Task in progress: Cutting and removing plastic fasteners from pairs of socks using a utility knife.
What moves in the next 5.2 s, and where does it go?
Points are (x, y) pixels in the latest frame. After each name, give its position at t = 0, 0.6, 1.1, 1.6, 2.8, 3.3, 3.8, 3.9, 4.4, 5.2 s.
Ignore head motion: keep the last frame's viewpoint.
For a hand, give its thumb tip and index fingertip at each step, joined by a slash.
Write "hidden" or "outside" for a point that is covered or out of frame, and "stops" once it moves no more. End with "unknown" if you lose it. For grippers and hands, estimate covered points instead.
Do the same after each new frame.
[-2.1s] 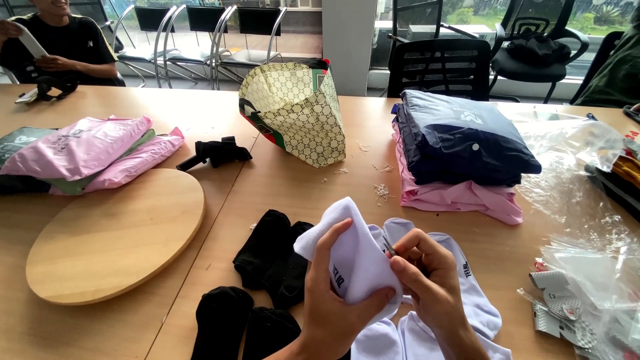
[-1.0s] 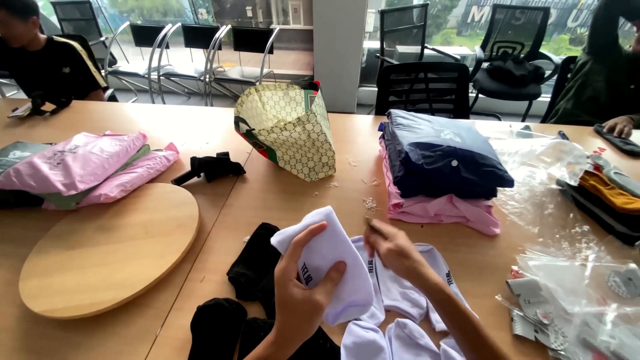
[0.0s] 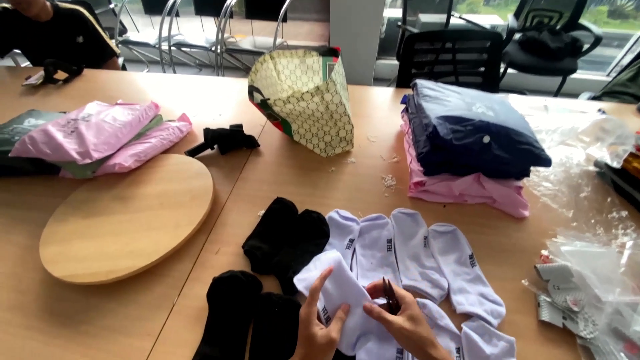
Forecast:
white ankle socks with black lettering: (340, 293) (344, 302) (346, 303) (347, 302) (347, 317) (345, 313) (345, 316) (345, 316) (346, 315) (352, 309)
small black cutter: (391, 297) (376, 298) (374, 301) (384, 307) (388, 309) (377, 317) (377, 317) (379, 317) (377, 319) (388, 317)
left hand: (346, 305)/(332, 269) (352, 308)/(342, 274) (358, 313)/(344, 274) (359, 315)/(342, 273) (356, 311)/(355, 285) (354, 310)/(351, 286) (354, 312)/(351, 288) (355, 312)/(351, 288) (354, 313)/(350, 288) (359, 318)/(348, 274)
right hand: (364, 305)/(366, 294) (375, 303)/(364, 299) (378, 308)/(367, 303) (376, 307)/(369, 303) (365, 314)/(378, 310) (364, 318)/(367, 309) (369, 315)/(369, 312) (368, 316)/(371, 313) (366, 319)/(370, 315) (368, 316)/(375, 306)

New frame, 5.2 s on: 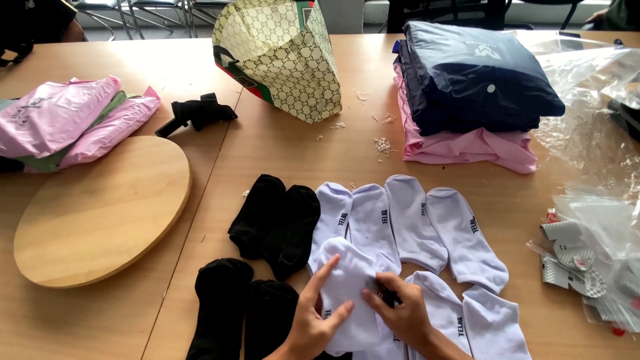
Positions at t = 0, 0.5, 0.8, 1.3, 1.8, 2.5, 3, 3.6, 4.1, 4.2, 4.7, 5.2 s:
white ankle socks with black lettering: (347, 290) (352, 308) (354, 317) (350, 316) (341, 322) (339, 333) (339, 332) (338, 334) (337, 336) (339, 334) (355, 306) (356, 292)
small black cutter: (386, 293) (386, 287) (382, 291) (385, 288) (377, 297) (378, 300) (377, 299) (379, 300) (379, 301) (379, 295) (398, 267) (394, 274)
left hand: (354, 302)/(339, 257) (350, 302)/(360, 285) (353, 295)/(359, 282) (350, 290)/(355, 293) (352, 293)/(354, 298) (357, 300)/(358, 304) (358, 301)/(358, 306) (359, 303)/(358, 307) (359, 304)/(357, 309) (357, 302)/(358, 303) (344, 293)/(352, 295) (333, 285)/(337, 276)
right hand: (365, 293)/(372, 283) (366, 289)/(377, 275) (361, 292)/(367, 282) (370, 287)/(374, 277) (363, 297)/(359, 285) (361, 299)/(371, 312) (359, 299)/(373, 310) (360, 300)/(376, 313) (359, 300)/(379, 313) (362, 293)/(371, 305) (382, 278)/(388, 280) (391, 293)/(391, 289)

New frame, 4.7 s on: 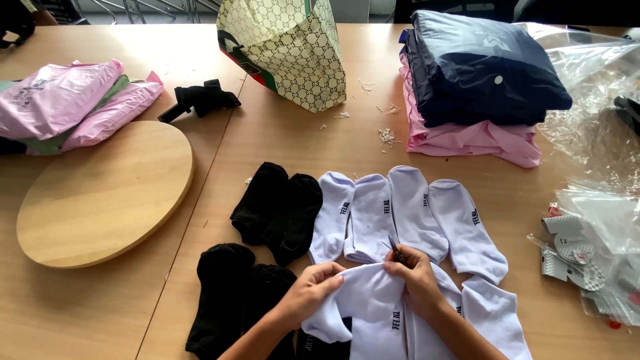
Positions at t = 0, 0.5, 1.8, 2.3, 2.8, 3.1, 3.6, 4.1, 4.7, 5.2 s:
white ankle socks with black lettering: (355, 292) (357, 278) (359, 303) (355, 296) (355, 300) (355, 302) (356, 303) (357, 302) (358, 305) (358, 295)
small black cutter: (399, 255) (395, 262) (365, 276) (365, 269) (370, 277) (370, 277) (371, 278) (372, 278) (371, 278) (378, 267)
left hand: (345, 279)/(352, 281) (334, 271)/(338, 263) (347, 274)/(354, 279) (335, 265)/(340, 268) (345, 272)/(334, 273) (346, 273)/(334, 271) (349, 274)/(336, 272) (349, 274)/(337, 272) (353, 276)/(342, 274) (345, 270)/(347, 267)
right hand: (383, 265)/(389, 268) (391, 280)/(391, 276) (357, 273)/(361, 289) (362, 270)/(367, 287) (357, 278)/(365, 289) (357, 275)/(360, 288) (357, 277)/(361, 290) (359, 277)/(365, 289) (360, 278)/(360, 289) (370, 265)/(373, 282)

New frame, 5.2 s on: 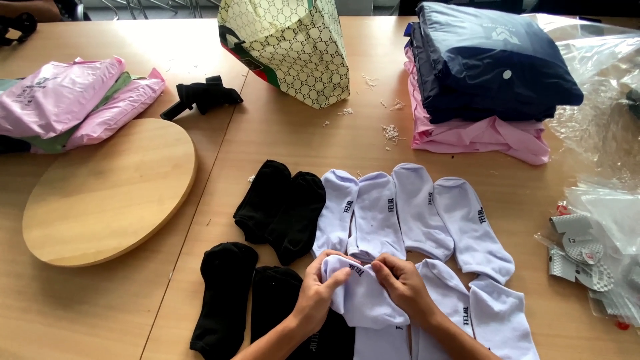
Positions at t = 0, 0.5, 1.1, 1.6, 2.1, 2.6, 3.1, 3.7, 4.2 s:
white ankle socks with black lettering: (362, 294) (361, 296) (345, 310) (346, 309) (348, 308) (347, 309) (346, 310) (343, 315) (342, 318)
small black cutter: (382, 266) (389, 272) (369, 273) (369, 269) (371, 274) (374, 273) (372, 273) hidden hidden
left hand: (349, 269)/(351, 266) (348, 267)/(351, 266) (359, 280)/(357, 283) (358, 276)/(357, 279) (357, 275)/(359, 278) (360, 275)/(363, 278) (359, 275)/(364, 277) (362, 281)/(362, 285) (361, 287)/(362, 289)
right hand: (374, 263)/(378, 280) (367, 278)/(376, 279) (367, 276)/(370, 290) (372, 271)/(376, 293) (363, 277)/(364, 288) (368, 275)/(373, 286) (366, 276)/(373, 291) (370, 273)/(381, 292) (369, 274)/(387, 293)

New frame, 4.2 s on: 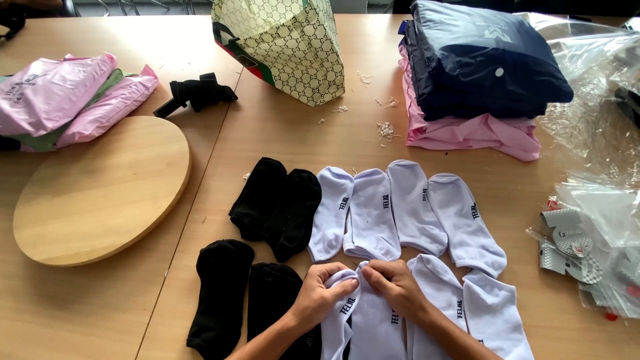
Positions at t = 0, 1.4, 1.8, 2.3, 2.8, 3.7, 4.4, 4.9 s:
left hand: (357, 282)/(358, 284) (358, 287)/(359, 289) (362, 289)/(354, 295) (354, 277)/(353, 261) (348, 270)/(350, 259) (347, 267)/(344, 268) (354, 275)/(351, 273) (357, 278)/(353, 274)
right hand: (364, 269)/(382, 288) (360, 273)/(382, 292) (357, 280)/(363, 294) (352, 279)/(357, 271) (360, 277)/(368, 275) (366, 266)/(374, 286) (359, 272)/(368, 289) (365, 268)/(369, 284)

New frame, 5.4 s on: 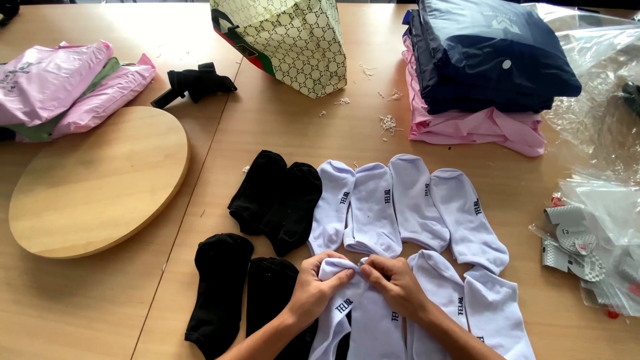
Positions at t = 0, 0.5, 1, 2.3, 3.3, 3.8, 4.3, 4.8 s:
small black cutter: (365, 263) (367, 263) (376, 272) (373, 262) hidden hidden hidden hidden
left hand: (354, 270)/(351, 270) (353, 270)/(350, 269) (356, 273)/(352, 271) (351, 267)/(346, 280) (358, 279)/(344, 291) (357, 281)/(337, 293) stops
right hand: (361, 268)/(374, 284) (364, 266)/(368, 281) (358, 274)/(360, 277) (365, 267)/(361, 267) (362, 268)/(373, 286) (360, 273)/(376, 291) (366, 268)/(381, 288) (360, 273)/(371, 289)

